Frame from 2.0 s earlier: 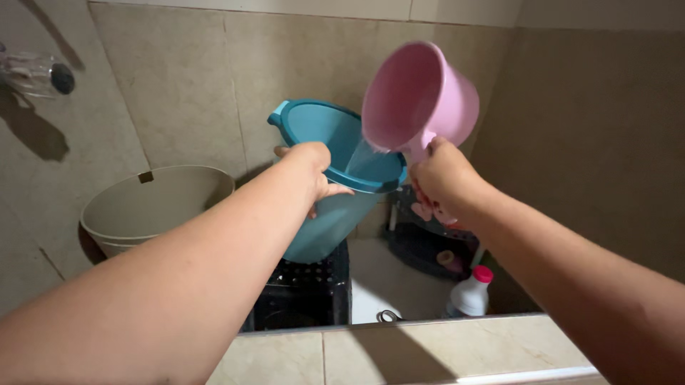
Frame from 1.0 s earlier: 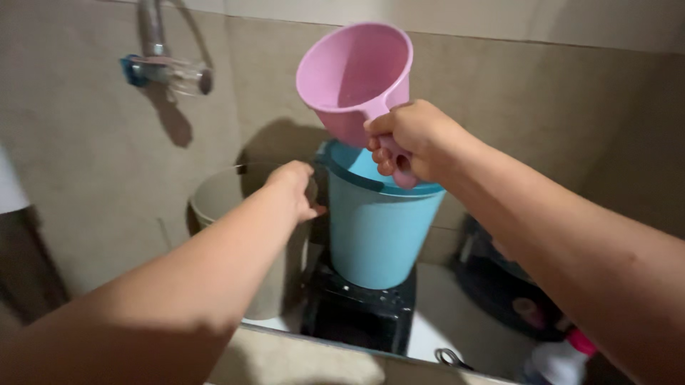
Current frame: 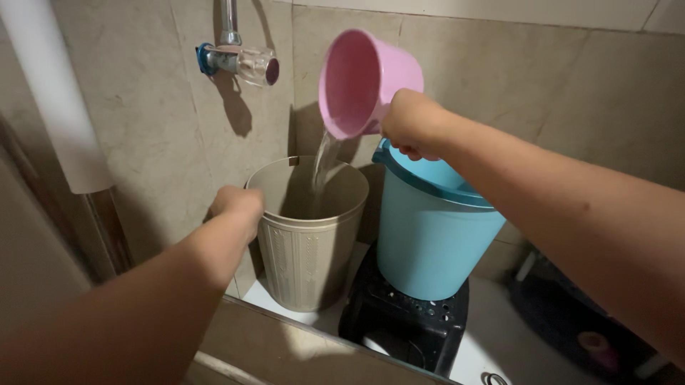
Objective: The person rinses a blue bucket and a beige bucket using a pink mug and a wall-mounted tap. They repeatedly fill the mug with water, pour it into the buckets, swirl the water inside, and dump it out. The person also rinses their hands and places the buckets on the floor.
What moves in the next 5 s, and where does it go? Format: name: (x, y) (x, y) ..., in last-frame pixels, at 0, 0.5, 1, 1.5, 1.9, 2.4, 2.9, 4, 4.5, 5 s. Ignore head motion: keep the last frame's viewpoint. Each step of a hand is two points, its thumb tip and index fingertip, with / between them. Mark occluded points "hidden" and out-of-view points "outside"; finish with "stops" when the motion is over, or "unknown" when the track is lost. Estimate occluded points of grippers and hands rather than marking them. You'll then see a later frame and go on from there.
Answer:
blue plastic bucket: (435, 225) (435, 225) (435, 225) (463, 230) (485, 210) (493, 207) (496, 201) (502, 224) (513, 234) (505, 228)
pink plastic mug with handle: (369, 86) (354, 88) (405, 72) (595, 108) outside (567, 344) (536, 355) (523, 348) stops
left hand: (252, 198)/(245, 205) (260, 214)/(250, 218) (284, 209)/(276, 213) (434, 182)/(407, 203) (443, 205)/(431, 183) (433, 201)/(432, 167) (434, 188)/(436, 159) (463, 164)/(452, 155) (470, 171)/(496, 147) (462, 168)/(489, 148)
right hand: (389, 130)/(392, 138) (404, 144)/(391, 131) (427, 132)/(426, 123) (615, 197)/(621, 171) (670, 280)/(669, 293) (575, 370)/(579, 383) (541, 372)/(552, 384) (584, 287)/(585, 293) (454, 268)/(446, 251) (433, 255)/(438, 253)

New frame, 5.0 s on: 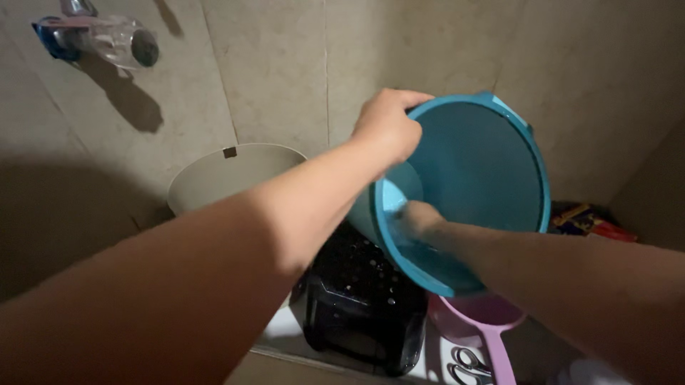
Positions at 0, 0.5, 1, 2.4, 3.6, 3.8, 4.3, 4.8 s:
blue plastic bucket: (455, 192) (444, 188) (449, 203) (421, 165) (396, 206) (399, 207) (414, 189) (412, 187)
left hand: (408, 129)/(435, 103) (404, 126)/(427, 98) (412, 138)/(436, 112) (343, 169)/(326, 143) (407, 234)/(399, 226) (423, 252)/(416, 250) (462, 261)/(444, 265) (379, 224)/(367, 209)
right hand: (394, 223)/(399, 220) (377, 170)/(365, 176) (379, 245)/(379, 247) (507, 173)/(537, 136) (470, 144)/(437, 107) (471, 146)/(435, 109) (489, 136)/(462, 97) (479, 130)/(450, 97)

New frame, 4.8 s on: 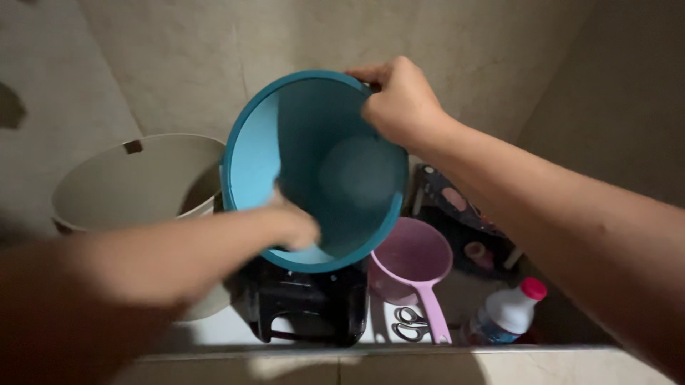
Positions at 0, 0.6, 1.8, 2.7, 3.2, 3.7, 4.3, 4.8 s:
blue plastic bucket: (316, 171) (292, 175) (348, 163) (370, 189) (377, 188) (379, 179) (403, 189) (355, 163)
left hand: (295, 211)/(283, 197) (333, 159)/(323, 145) (315, 108)/(331, 75) (361, 105)/(388, 100) (362, 110)/(389, 99) (359, 106)/(380, 83) (392, 113)/(418, 92) (345, 93)/(342, 69)
right hand: (372, 108)/(343, 76) (367, 113)/(342, 76) (380, 203)/(383, 157) (313, 239)/(311, 222) (348, 215)/(344, 203) (309, 179)/(299, 182) (345, 221)/(344, 203) (319, 201)/(316, 203)

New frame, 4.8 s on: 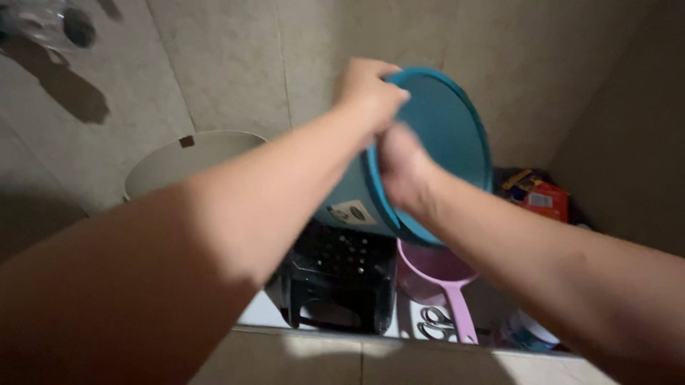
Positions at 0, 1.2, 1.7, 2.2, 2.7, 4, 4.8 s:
blue plastic bucket: (407, 163) (386, 135) (375, 135) (422, 147) (432, 154) (374, 161) (345, 181)
left hand: (403, 94)/(400, 72) (399, 207)/(393, 197) (423, 224)/(415, 219) (443, 175)/(432, 154) (371, 113)/(375, 122) (382, 126)/(384, 108) (353, 171)/(357, 136)
right hand: (365, 199)/(361, 201) (444, 46)/(409, 16) (436, 48)/(399, 16) (420, 66)/(405, 50) (435, 42)/(431, 30) (494, 135)/(476, 131) (455, 288)/(458, 304)

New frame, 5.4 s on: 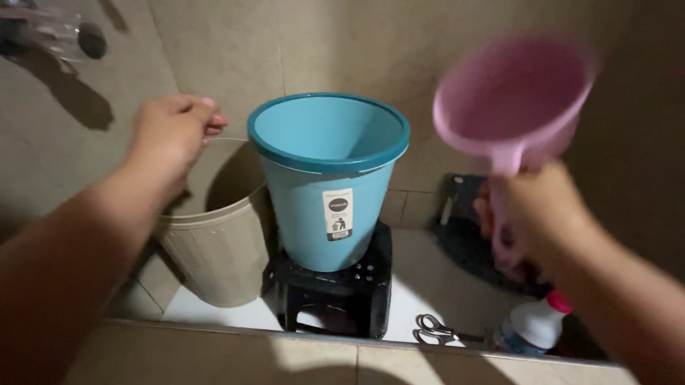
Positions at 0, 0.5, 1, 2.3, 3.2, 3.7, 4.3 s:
pink plastic mug with handle: (514, 105) (333, 15) (202, 3) (215, 79) (227, 92) (224, 82) (220, 82)
clear tap knob: (77, 38) (77, 38) (77, 38) (117, 12) (132, 16) (123, 14) (128, 13)
left hand: (211, 101)/(220, 108) (348, 57)/(368, 98) (241, 61)/(262, 70) (222, 79)/(237, 85) (224, 81)/(236, 89) (224, 86)/(235, 87) (221, 87)/(233, 86)
right hand: (494, 181)/(485, 182) (349, 100)/(347, 111) (261, 18)/(261, 41) (120, 14)/(148, 37) outside/(150, 30) (134, 26)/(136, 3) (130, 23)/(142, 5)

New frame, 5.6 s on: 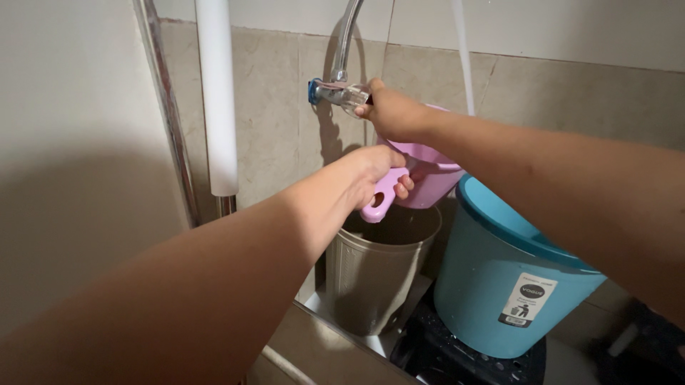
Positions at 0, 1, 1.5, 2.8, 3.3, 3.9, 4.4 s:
pink plastic mug with handle: (424, 163) (428, 131) (553, 138) (578, 174) (585, 166) (602, 142) outside
clear tap knob: (359, 99) (348, 114) stops
left hand: (405, 161)/(411, 163) (422, 130)/(439, 134) (587, 158)/(614, 162) (565, 234)/(551, 230) (546, 200)/(535, 203) (555, 233)/(553, 232) (467, 208)/(463, 200)
right hand: (357, 107)/(369, 95) (481, 84)/(477, 98) (570, 139)/(560, 160) (634, 198)/(627, 187) (639, 189)/(653, 147) (657, 183)/outside outside

